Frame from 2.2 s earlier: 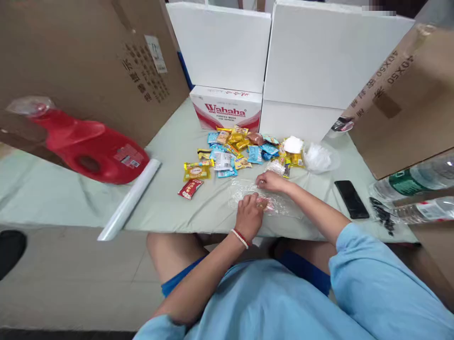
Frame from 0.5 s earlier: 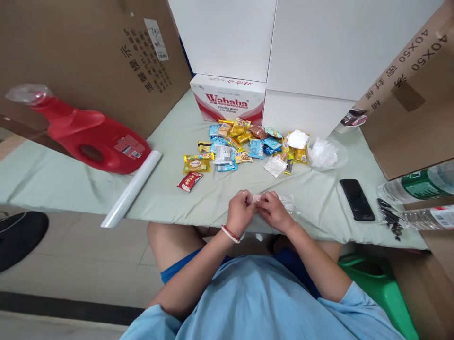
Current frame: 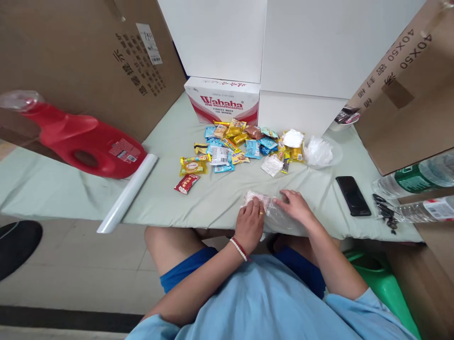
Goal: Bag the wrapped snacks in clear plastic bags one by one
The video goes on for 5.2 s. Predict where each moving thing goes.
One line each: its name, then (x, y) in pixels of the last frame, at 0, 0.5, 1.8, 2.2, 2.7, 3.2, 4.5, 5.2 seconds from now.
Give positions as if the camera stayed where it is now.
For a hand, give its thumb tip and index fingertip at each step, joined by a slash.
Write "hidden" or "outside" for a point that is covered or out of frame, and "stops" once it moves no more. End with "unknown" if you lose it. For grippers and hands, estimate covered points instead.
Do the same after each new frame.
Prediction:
pinkish snack in clear plastic: (264, 203) (266, 205) (273, 205) (290, 200) (351, 150) (332, 131) stops
clear plastic bag: (272, 165) (272, 165) (272, 165) (272, 165) (272, 165) (272, 165) (258, 207) (264, 212)
left hand: (259, 215)/(262, 201) (259, 215)/(264, 201) (287, 239)/(290, 234) (265, 228)/(273, 227) (238, 203)/(238, 196) (237, 202)/(238, 196) (258, 206)/(257, 208) (257, 211)/(256, 214)
right hand: (277, 197)/(280, 194) (281, 203)/(282, 199) (280, 209)/(283, 214) (304, 202)/(303, 198) (352, 152)/(357, 148) (335, 128)/(340, 128) (261, 214)/(262, 212) (270, 212)/(273, 213)

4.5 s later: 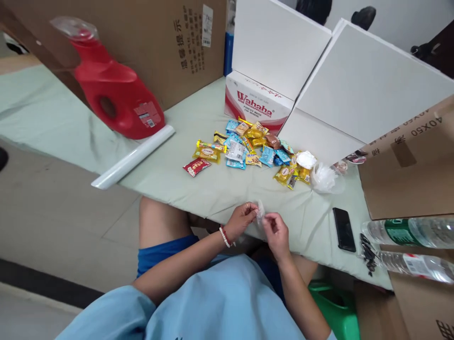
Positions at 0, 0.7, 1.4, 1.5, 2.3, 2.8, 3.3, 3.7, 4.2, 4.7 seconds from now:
clear plastic bag: (260, 212) (264, 219) (274, 229) (273, 227) (275, 218) (277, 225) (281, 225) (282, 224) (273, 223) (266, 225)
left hand: (263, 211)/(259, 213) (261, 216)/(258, 219) (268, 222)/(260, 222) (267, 220)/(259, 221) (257, 209)/(252, 213) (281, 222)/(277, 222) (271, 208)/(262, 209) (263, 205)/(254, 206) (263, 211)/(255, 210) (259, 201)/(252, 208)
right hand: (263, 220)/(263, 218) (273, 221)/(273, 223) (294, 223)/(292, 223) (300, 222)/(297, 222) (291, 231)/(287, 229) (287, 235)/(282, 232) (304, 237)/(300, 235) (319, 227)/(314, 222) (278, 204)/(275, 203) (265, 208)/(264, 204)

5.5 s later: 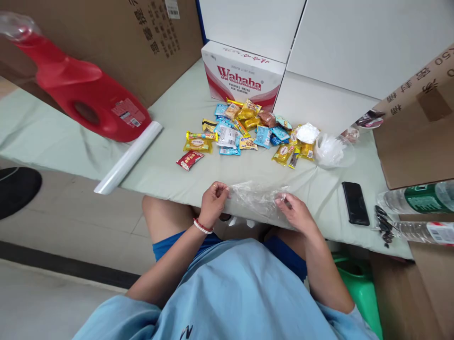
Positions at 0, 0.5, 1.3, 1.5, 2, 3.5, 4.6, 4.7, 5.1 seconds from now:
clear plastic bag: (255, 198) (258, 201) (265, 192) (268, 188) (265, 189) (258, 193) stops
brown snack packet: (267, 119) (267, 119) (267, 119) (267, 119) (267, 119) (266, 119) (257, 180) stops
left hand: (228, 188)/(227, 190) (243, 185)/(243, 185) (249, 182)/(249, 173) (247, 187)/(247, 171) (242, 195)/(242, 174) stops
right hand: (276, 199)/(276, 198) (266, 189)/(265, 191) (281, 178)/(282, 182) (297, 174)/(298, 175) (294, 196)/(291, 188) (274, 130)/(275, 127) (259, 188)/(256, 173) (258, 186)/(255, 171) (254, 190)/(256, 170)

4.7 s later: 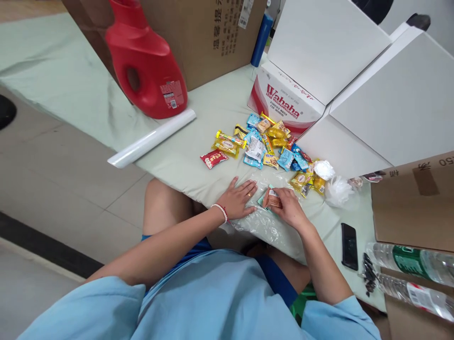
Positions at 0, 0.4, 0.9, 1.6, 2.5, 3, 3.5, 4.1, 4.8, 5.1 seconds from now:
clear plastic bag: (266, 212) (266, 212) (266, 212) (264, 209) (266, 197) (267, 199) (265, 200) (267, 205) (275, 202) (271, 201)
mint green snack packet: (264, 199) (264, 199) (264, 199) (264, 199) (264, 199) (264, 199) (290, 214) (284, 215) (298, 213) (290, 209)
left hand: (257, 208)/(260, 188) (257, 208)/(260, 188) (256, 211)/(260, 188) (237, 235)/(253, 214) (237, 181)/(235, 178) (273, 209)/(280, 204) (269, 210)/(278, 207) (255, 200)/(252, 187) (275, 219)/(279, 212) (275, 217)/(277, 214)
right hand: (272, 205)/(273, 190) (266, 207)/(272, 189) (268, 212)/(268, 193) (277, 243)/(281, 218) (294, 200)/(293, 204) (277, 185)/(278, 174) (279, 205)/(271, 200) (274, 220)/(267, 212) (298, 206)/(295, 200) (290, 204)/(290, 207)

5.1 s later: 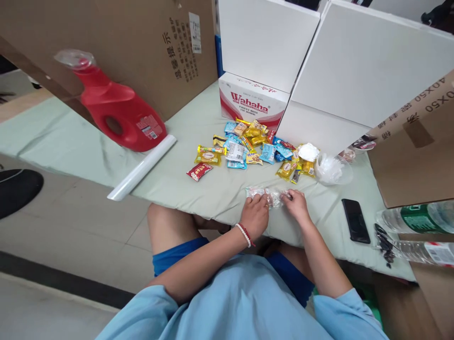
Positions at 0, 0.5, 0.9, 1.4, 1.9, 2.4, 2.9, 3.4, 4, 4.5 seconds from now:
clear plastic bag: (265, 196) (253, 194) (258, 199) (254, 196) (266, 199) (295, 203) (363, 172) (359, 156) (360, 160) (360, 160)
mint green snack packet: (261, 196) (253, 194) (257, 202) (255, 199) (265, 197) (293, 203) (363, 172) (359, 156) (360, 160) (360, 160)
brown snack packet: (267, 197) (262, 198) (258, 198) (254, 195) hidden hidden hidden hidden hidden hidden
clear plastic bag: (309, 151) (309, 151) (309, 151) (309, 151) (309, 151) (309, 151) (309, 151) (309, 151) (306, 148) (309, 163)
left hand: (266, 210)/(269, 207) (264, 211)/(268, 206) (254, 197)/(259, 193) (257, 196)/(248, 186) (272, 214)/(271, 211) (257, 197)/(256, 194) (240, 200)/(240, 198) (238, 201)/(239, 198) (237, 201)/(240, 200) (238, 201)/(240, 203)
right hand: (281, 194)/(283, 197) (262, 192)/(260, 194) (262, 192)/(259, 192) (261, 195)/(256, 199) (276, 203)/(272, 198) (305, 207)/(306, 199) (369, 172)/(369, 172) (363, 156)/(365, 153) (305, 154)/(305, 153) (306, 157)/(307, 160)

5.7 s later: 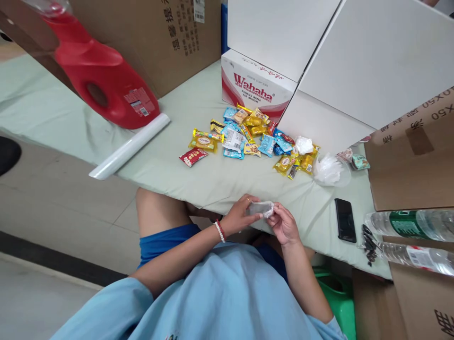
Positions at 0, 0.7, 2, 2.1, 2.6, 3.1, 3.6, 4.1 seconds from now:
clear plastic bag: (261, 209) (263, 212) (266, 210) (266, 211) (257, 211) (249, 209) (260, 204) (262, 207)
left hand: (261, 212)/(257, 206) (254, 194)/(247, 202) (247, 195)/(242, 199) (245, 195)/(241, 198) (252, 192)/(244, 194) (253, 186)/(245, 197) (238, 195)/(237, 191) (244, 208)/(238, 203)
right hand: (275, 207)/(276, 209) (273, 215)/(274, 218) (282, 204)/(284, 210) (283, 205)/(284, 211) (273, 210)/(271, 214) (259, 209)/(261, 208) (282, 204)/(285, 207) (292, 198)/(293, 198)

